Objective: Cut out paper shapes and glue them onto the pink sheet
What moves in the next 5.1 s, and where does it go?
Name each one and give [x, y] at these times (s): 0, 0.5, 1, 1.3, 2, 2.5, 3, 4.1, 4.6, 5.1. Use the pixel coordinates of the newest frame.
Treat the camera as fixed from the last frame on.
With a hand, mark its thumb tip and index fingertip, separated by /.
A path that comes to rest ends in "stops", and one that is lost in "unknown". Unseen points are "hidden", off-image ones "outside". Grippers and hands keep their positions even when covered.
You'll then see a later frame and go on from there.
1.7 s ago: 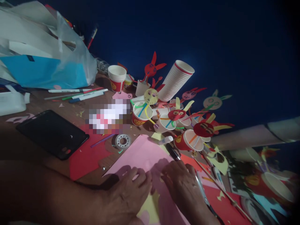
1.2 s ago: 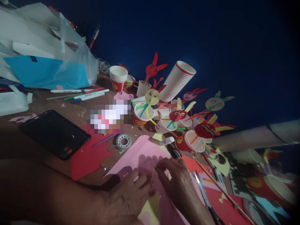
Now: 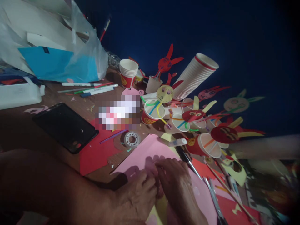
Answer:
small yellow paper circle: hidden hidden [155, 167] [155, 166] [157, 163] [158, 161] [159, 165] stops
left hand: [154, 221]/[154, 190] outside/[154, 190] outside/[154, 191] outside/[156, 190] outside/[155, 189] outside/[156, 189] outside/[155, 191] outside/[156, 190] outside/[157, 191] outside/[166, 189]
right hand: [160, 165]/[155, 169] [161, 165]/[155, 165] [160, 166]/[157, 160] [159, 165]/[155, 160] [160, 163]/[156, 157] [160, 163]/[156, 156] [173, 167]/[166, 164] [165, 179]/[158, 173] [218, 195]/[215, 200] outside

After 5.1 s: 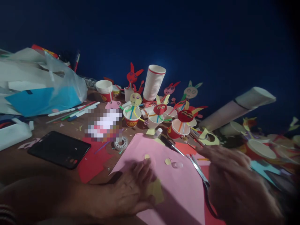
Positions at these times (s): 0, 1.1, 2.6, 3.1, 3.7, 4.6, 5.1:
clear plastic cap: [177, 165] [177, 165] [185, 161] hidden hidden [161, 168] [161, 168]
right hand: [208, 165]/[205, 165] [280, 88]/outside [176, 160]/[174, 162] [171, 159]/[169, 162] [171, 159]/[169, 163] [180, 149]/[178, 150] [184, 148]/[184, 145]

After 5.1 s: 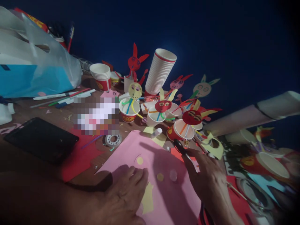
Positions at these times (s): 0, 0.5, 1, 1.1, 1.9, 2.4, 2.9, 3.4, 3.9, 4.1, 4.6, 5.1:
white and blue glue pen: [157, 133] [157, 133] [181, 147] [188, 165] [175, 174] [226, 182] [196, 176] [158, 167] [181, 173] [175, 167] [160, 166] [157, 166]
left hand: [145, 220]/[148, 182] [147, 220]/[153, 181] [148, 221]/[153, 182] [149, 222]/[154, 184] [149, 221]/[152, 185] [149, 222]/[154, 185] [150, 223]/[153, 186] [147, 220]/[148, 186] [149, 220]/[149, 185] [148, 220]/[149, 187] [149, 219]/[148, 185] [148, 218]/[147, 184]
right hand: [185, 154]/[184, 151] [174, 148]/[173, 142] [176, 153]/[173, 144] [183, 166]/[178, 161] [168, 173]/[167, 166] [221, 183]/[209, 174] [185, 178]/[185, 175] [160, 172]/[156, 164] [176, 175]/[177, 168] [176, 169]/[176, 165] [156, 166]/[157, 164] [153, 166]/[154, 163]

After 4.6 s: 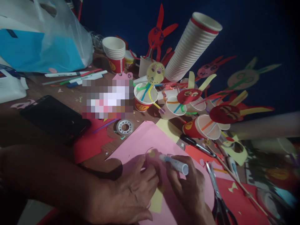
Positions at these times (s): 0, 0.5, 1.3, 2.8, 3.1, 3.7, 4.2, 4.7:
white and blue glue pen: [175, 164] [171, 163] [168, 163] [168, 161] [167, 163] [182, 158] [170, 156] [170, 156]
right hand: [170, 163]/[171, 161] [166, 163]/[168, 159] [163, 162]/[165, 157] [162, 160]/[165, 158] [163, 162]/[166, 160] [177, 156]/[178, 158] [166, 156]/[168, 158] [165, 156]/[166, 158]

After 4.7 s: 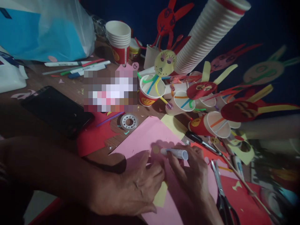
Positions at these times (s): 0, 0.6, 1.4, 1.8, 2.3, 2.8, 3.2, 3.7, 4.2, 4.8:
white and blue glue pen: [175, 153] [175, 153] [186, 151] [177, 149] [183, 149] [203, 154] [192, 153] [180, 153] [187, 155] [191, 158]
left hand: [160, 207]/[160, 176] [159, 208]/[161, 175] [162, 206]/[166, 174] [160, 208]/[164, 174] [161, 208]/[164, 176] stops
right hand: [170, 152]/[172, 155] [170, 153]/[171, 154] [183, 149]/[184, 150] [175, 149]/[175, 149] [183, 146]/[183, 147] [204, 153]/[201, 148] [187, 155]/[188, 149] [179, 155]/[180, 150] [183, 156]/[185, 152] [187, 158]/[189, 156]

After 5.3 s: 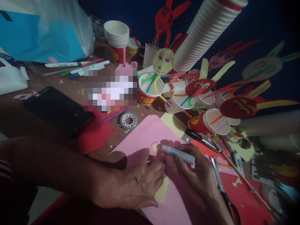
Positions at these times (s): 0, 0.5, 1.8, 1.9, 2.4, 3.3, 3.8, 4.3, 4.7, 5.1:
right hand: [176, 155]/[177, 151] [174, 159]/[174, 157] [173, 158]/[174, 157] [174, 158]/[174, 156] [181, 154]/[183, 153] [175, 155]/[176, 154] [178, 155]/[180, 155] [175, 157]/[176, 155] [173, 157]/[174, 156] [175, 156]/[176, 153]

